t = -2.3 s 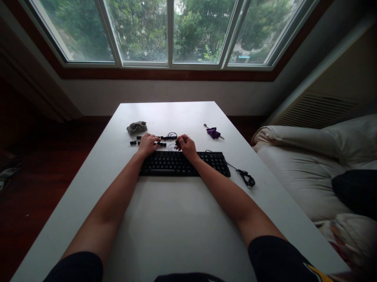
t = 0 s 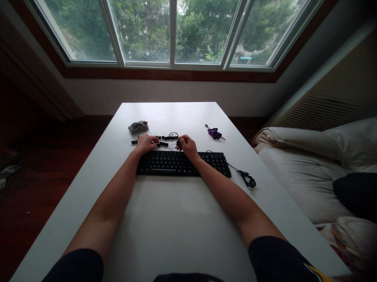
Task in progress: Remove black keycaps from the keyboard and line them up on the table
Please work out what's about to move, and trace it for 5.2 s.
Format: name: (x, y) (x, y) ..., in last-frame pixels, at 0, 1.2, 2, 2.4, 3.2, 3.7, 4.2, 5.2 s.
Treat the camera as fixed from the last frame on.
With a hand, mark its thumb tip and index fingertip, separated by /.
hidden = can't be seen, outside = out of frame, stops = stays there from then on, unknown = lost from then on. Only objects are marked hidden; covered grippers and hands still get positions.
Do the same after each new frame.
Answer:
left hand: (156, 144)/(159, 143) (162, 139)/(166, 137) (159, 137)/(163, 137) (157, 134)/(158, 135) (158, 132)/(160, 134) (159, 137)/(160, 136) (158, 141)/(159, 139) (152, 143)/(153, 141)

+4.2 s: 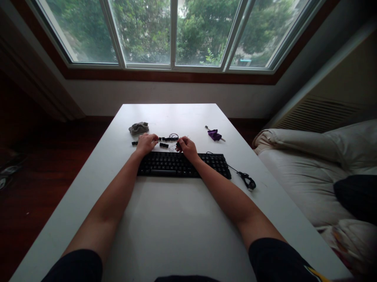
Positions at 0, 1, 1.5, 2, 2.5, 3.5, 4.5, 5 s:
left hand: (158, 142)/(159, 140) (152, 144)/(153, 142) (153, 146)/(155, 144) (161, 143)/(164, 140) (163, 137)/(166, 135) (161, 142)/(163, 139) (152, 138)/(155, 135) (152, 144)/(156, 142)

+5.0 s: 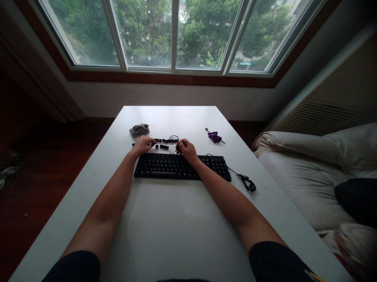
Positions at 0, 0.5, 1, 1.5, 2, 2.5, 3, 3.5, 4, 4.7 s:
left hand: (153, 145)/(156, 144) (154, 146)/(156, 144) (157, 147)/(159, 144) (158, 146)/(160, 145) (156, 146)/(160, 144) (158, 146)/(160, 145) (159, 146)/(161, 147) (168, 148)/(170, 149) (175, 155)/(175, 155) (174, 155)/(176, 154)
right hand: (178, 141)/(178, 146) (178, 142)/(178, 146) (178, 142)/(178, 145) (175, 146)/(175, 145) (174, 148)/(172, 147) (176, 148)/(173, 146) (178, 143)/(179, 142) (183, 139)/(182, 141) (182, 140)/(179, 145) (175, 148)/(179, 154)

